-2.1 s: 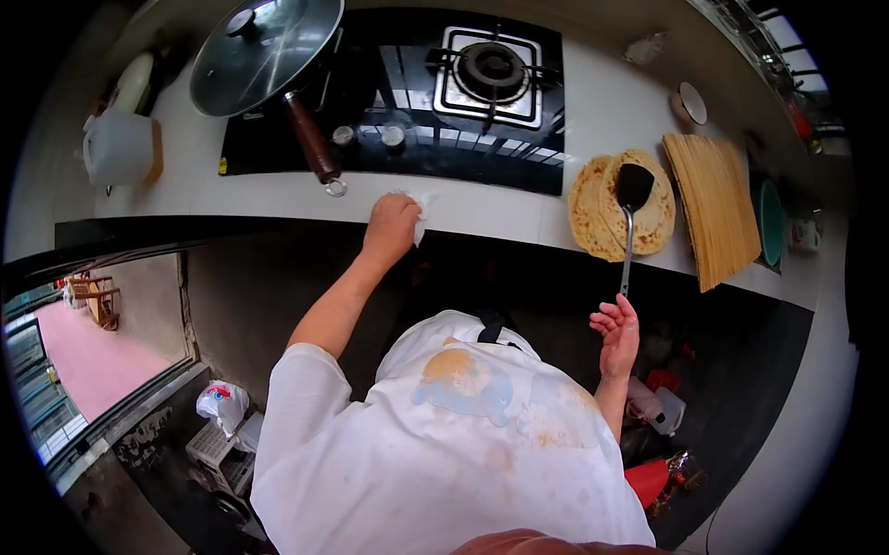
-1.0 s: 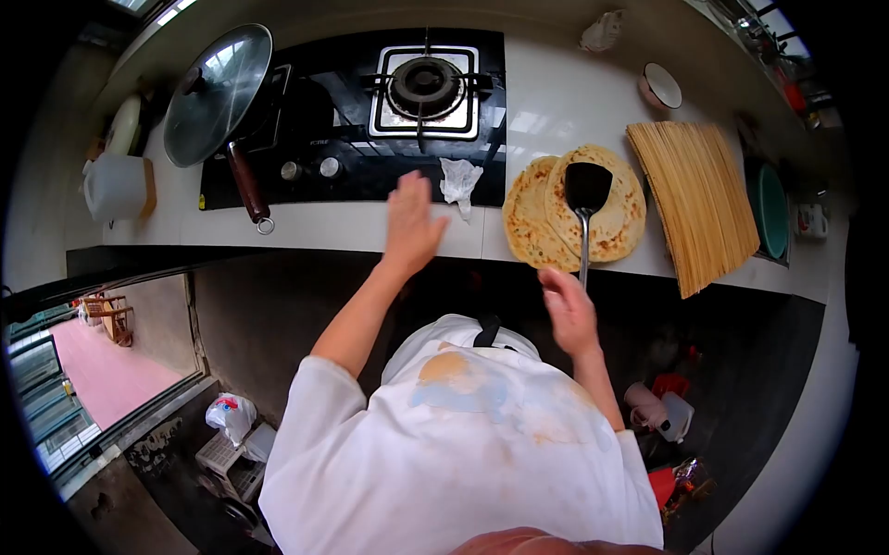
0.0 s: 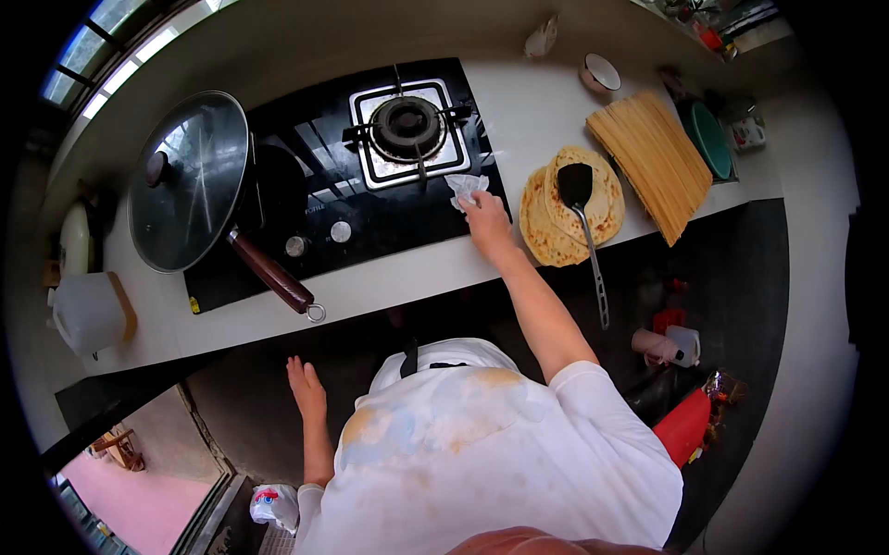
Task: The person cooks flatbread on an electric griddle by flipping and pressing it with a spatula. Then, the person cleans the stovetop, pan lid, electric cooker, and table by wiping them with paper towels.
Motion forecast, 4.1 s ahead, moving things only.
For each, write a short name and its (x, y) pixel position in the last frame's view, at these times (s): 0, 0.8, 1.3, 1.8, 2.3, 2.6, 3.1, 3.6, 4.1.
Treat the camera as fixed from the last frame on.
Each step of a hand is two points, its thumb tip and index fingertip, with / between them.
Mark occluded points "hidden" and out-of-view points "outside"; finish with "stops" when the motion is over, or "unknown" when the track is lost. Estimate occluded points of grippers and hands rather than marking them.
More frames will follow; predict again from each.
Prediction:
crumpled white paper towel: (467, 189) (471, 150) (466, 132) (466, 107) (404, 70) (349, 85) (320, 141) (340, 201) (283, 223)
left hand: (307, 366)/(297, 357) (333, 349)/(318, 334) (368, 289)/(363, 272) (389, 242)/(384, 226) (375, 246)/(368, 232) (365, 256)/(359, 243) (363, 270)/(354, 254) (369, 278)/(359, 263) (365, 299)/(353, 286)
right hand: (465, 211)/(466, 201) (480, 181)/(475, 162) (474, 134)/(469, 128) (478, 108)/(476, 105) (413, 68)/(412, 63) (364, 87)/(359, 82) (333, 142)/(333, 129) (350, 202)/(340, 192) (295, 214)/(296, 217)

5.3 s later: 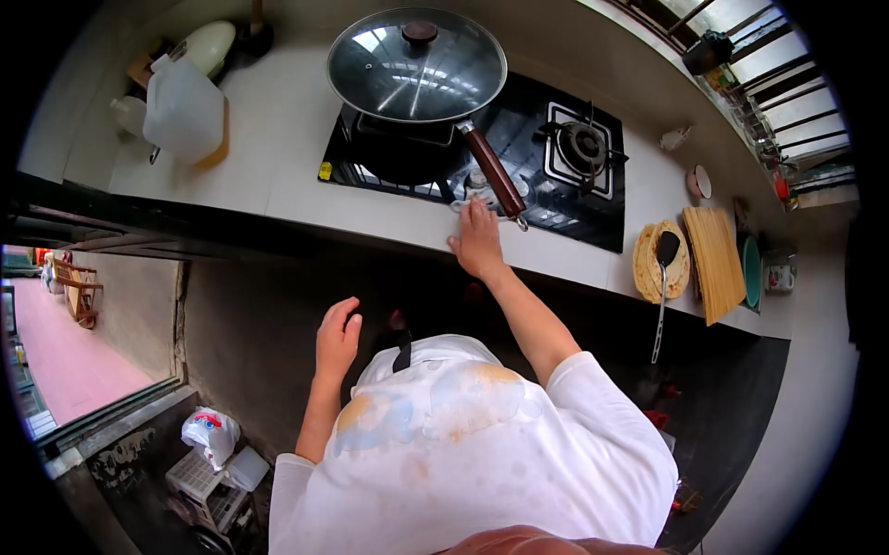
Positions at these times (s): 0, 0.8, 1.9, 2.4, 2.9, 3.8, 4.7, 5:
crumpled white paper towel: (471, 204) (509, 166) (502, 152) (446, 89) (450, 42) (459, 34) (344, 36) (418, 14)
left hand: (356, 318)/(355, 304) (388, 239)/(389, 227) (355, 204)/(357, 193) (380, 55)/(385, 42) (421, 45)/(426, 32) (413, 44)/(426, 31) (421, 61)/(427, 43) (419, 54)/(424, 32)
right hand: (451, 238)/(468, 203) (531, 173)/(531, 161) (510, 163)/(506, 161) (471, 102)/(460, 91) (474, 53)/(463, 47) (479, 45)/(469, 40) (358, 44)/(354, 45) (432, 18)/(433, 18)

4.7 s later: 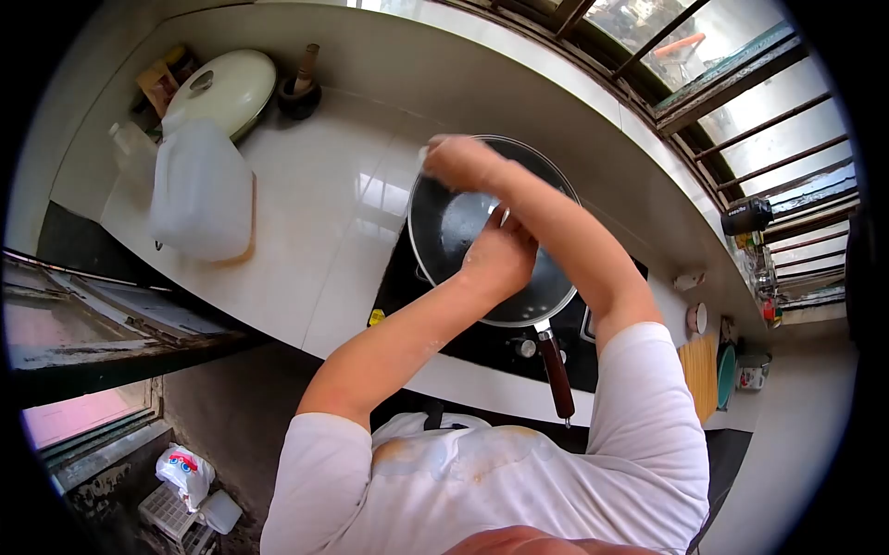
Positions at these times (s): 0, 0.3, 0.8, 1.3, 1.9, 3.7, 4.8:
crumpled white paper towel: (424, 154) (510, 145) (453, 177) (419, 197) (449, 287) (549, 239) (564, 264)
left hand: (524, 252)/(534, 227) (526, 246)/(537, 215) (525, 251)/(533, 217) (517, 259)/(528, 231) (336, 349)/(335, 327) unknown
right hand: (440, 172)/(433, 171) (525, 157)/(525, 156) (475, 187)/(473, 185) (433, 200)/(424, 199) (482, 293)/(468, 291) (552, 270)/(544, 255) (574, 268)/(573, 261)

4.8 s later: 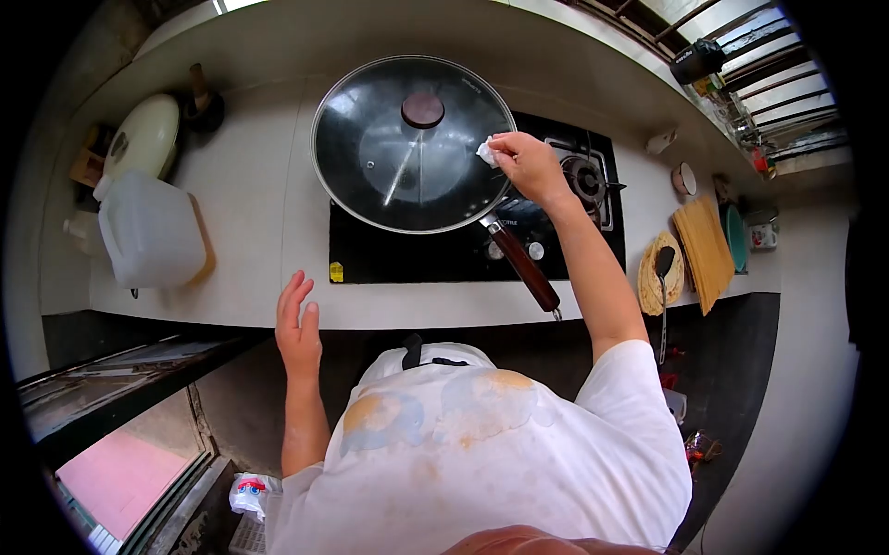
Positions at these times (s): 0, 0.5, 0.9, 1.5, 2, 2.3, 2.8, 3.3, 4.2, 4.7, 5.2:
crumpled white paper towel: (488, 151) (485, 169) (439, 198) (369, 195) (413, 239) (342, 221) outside outside outside outside outside
left hand: (311, 306)/(311, 285) (318, 305)/(318, 283) (298, 322)/(297, 302) (286, 372)/(277, 356) (323, 432)/(309, 420) (343, 473)/(328, 465) (364, 550)/(353, 548) outside outside outside outside
right hand: (499, 151)/(497, 145) (493, 175)/(490, 167) (459, 193)/(453, 192) (379, 190)/(369, 189) (421, 231)/(414, 234) (342, 223)/(338, 220) outside outside outside outside outside

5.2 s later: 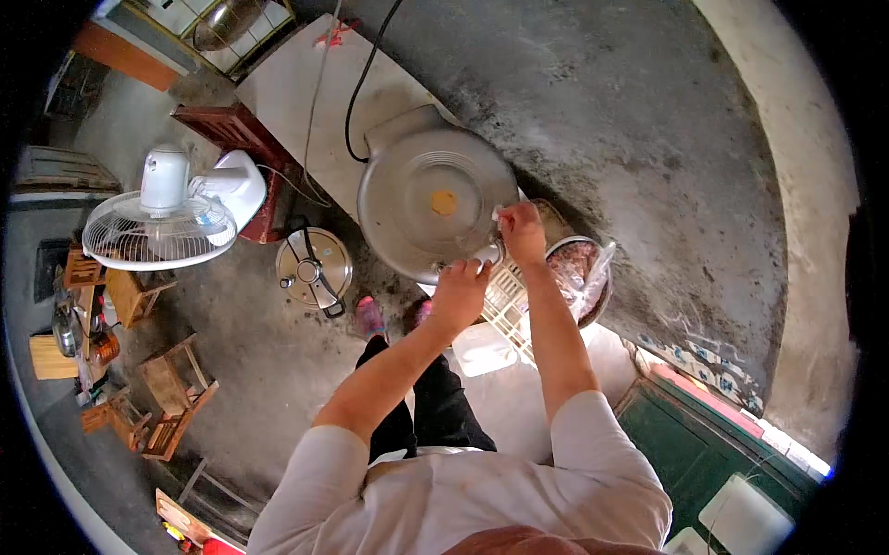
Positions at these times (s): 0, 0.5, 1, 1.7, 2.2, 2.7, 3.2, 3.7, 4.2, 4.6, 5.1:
crumpled white paper towel: (499, 214) (493, 185) (488, 159) (486, 172) (473, 222) (424, 115) (406, 130) (363, 195) (425, 143) (508, 227) (480, 174)
right hand: (507, 216)/(506, 211) (393, 168)/(391, 164) (485, 155)/(484, 153) (464, 181)/(459, 176) (474, 226)/(472, 223) (426, 119)/(425, 118) (411, 136)/(412, 134) (372, 196)/(375, 193) (433, 157)/(429, 155) (516, 217)/(517, 218) (481, 176)/(480, 174)

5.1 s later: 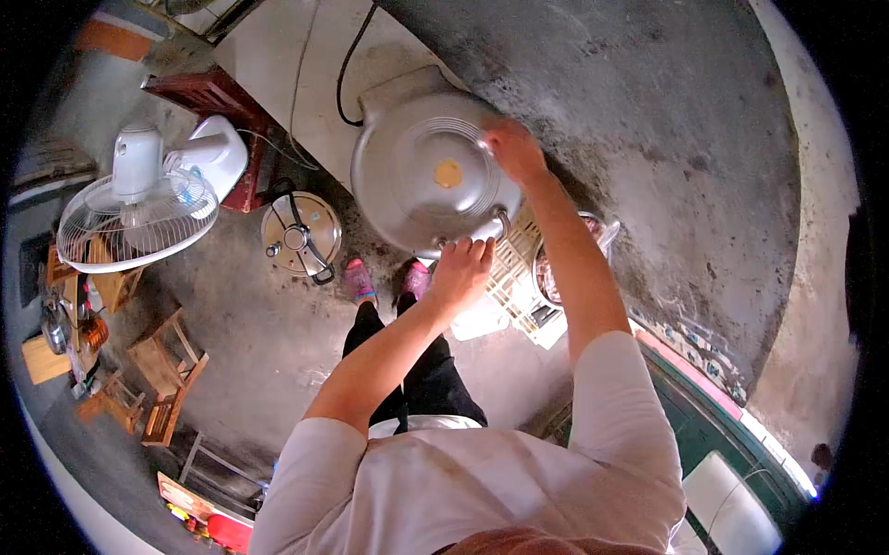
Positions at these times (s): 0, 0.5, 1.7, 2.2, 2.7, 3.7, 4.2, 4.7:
crumpled white paper towel: (485, 142) (516, 191) outside hidden hidden hidden hidden hidden
left hand: (481, 267)/(487, 242) (479, 263)/(488, 242) (303, 376)/(302, 360) (247, 446)/(246, 441) (300, 495)/(301, 489) (287, 496)/(288, 495) (236, 505)/(238, 501) (213, 485)/(209, 483)
right hand: (486, 143)/(484, 141) (522, 194)/(522, 192) outside/(587, 550) (506, 443)/(507, 432) (492, 396)/(490, 399) (127, 444)/(127, 438) (128, 460)/(128, 455) (129, 481)/(130, 479)

